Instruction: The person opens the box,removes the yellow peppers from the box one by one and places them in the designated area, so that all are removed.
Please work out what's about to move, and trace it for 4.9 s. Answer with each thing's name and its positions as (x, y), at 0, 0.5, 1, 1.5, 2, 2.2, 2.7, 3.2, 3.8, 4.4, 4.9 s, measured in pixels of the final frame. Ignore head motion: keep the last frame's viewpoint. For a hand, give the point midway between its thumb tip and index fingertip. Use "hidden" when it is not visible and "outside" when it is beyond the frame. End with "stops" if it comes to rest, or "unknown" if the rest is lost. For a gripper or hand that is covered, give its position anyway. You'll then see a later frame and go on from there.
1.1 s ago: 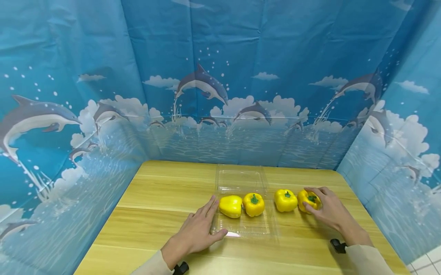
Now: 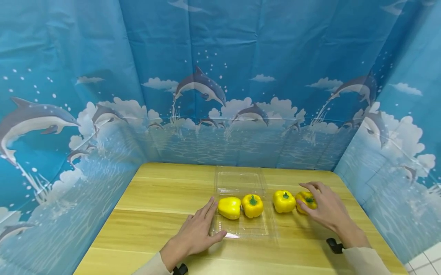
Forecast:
right hand: (304, 192) (295, 193) (281, 193) (270, 197) (259, 199) (256, 201) stops

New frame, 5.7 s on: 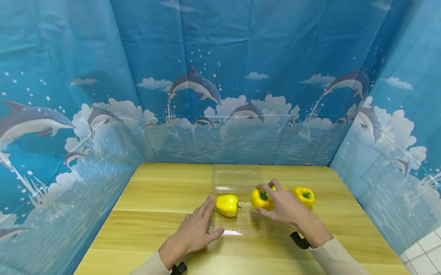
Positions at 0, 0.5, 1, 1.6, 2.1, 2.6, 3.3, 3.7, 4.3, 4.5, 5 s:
yellow bell pepper: (261, 200) (271, 200) (276, 201) (281, 202) (284, 205) (286, 208) (285, 216) stops
right hand: (262, 199) (271, 199) (276, 199) (282, 203) (285, 207) (286, 209) (286, 217) (285, 219) (284, 219) (284, 218) (285, 212)

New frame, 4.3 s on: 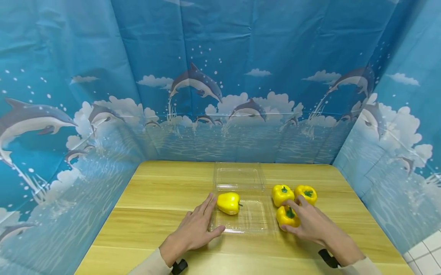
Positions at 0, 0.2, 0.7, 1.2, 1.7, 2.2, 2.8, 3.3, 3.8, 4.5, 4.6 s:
right hand: (287, 218) (287, 217) (288, 210) (284, 203) (269, 201) (259, 198) (250, 198) (244, 199) (241, 199) (237, 201) (237, 201)

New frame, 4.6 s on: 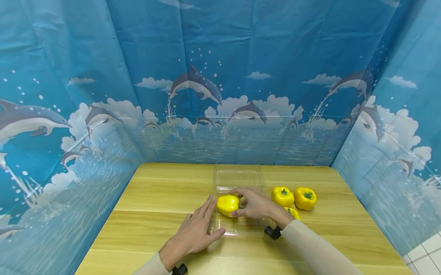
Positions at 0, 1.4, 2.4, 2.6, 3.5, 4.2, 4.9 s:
elongated yellow bell pepper: (229, 205) (229, 205) (231, 202) (233, 201) (245, 197) (255, 193) (269, 193)
right hand: (236, 203) (237, 204) (240, 200) (241, 200) (255, 195) (265, 192) (278, 191)

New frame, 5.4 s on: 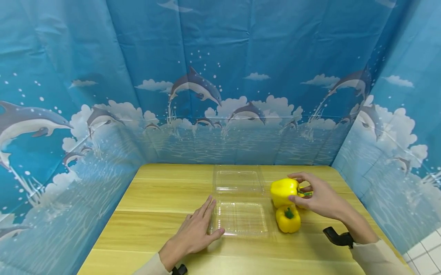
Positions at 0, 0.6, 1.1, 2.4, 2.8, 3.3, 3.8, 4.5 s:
elongated yellow bell pepper: (285, 190) (301, 193) (309, 197) (315, 205) (315, 209) (313, 212) stops
right hand: (293, 187) (310, 188) (317, 191) (319, 200) (319, 203) (316, 208) stops

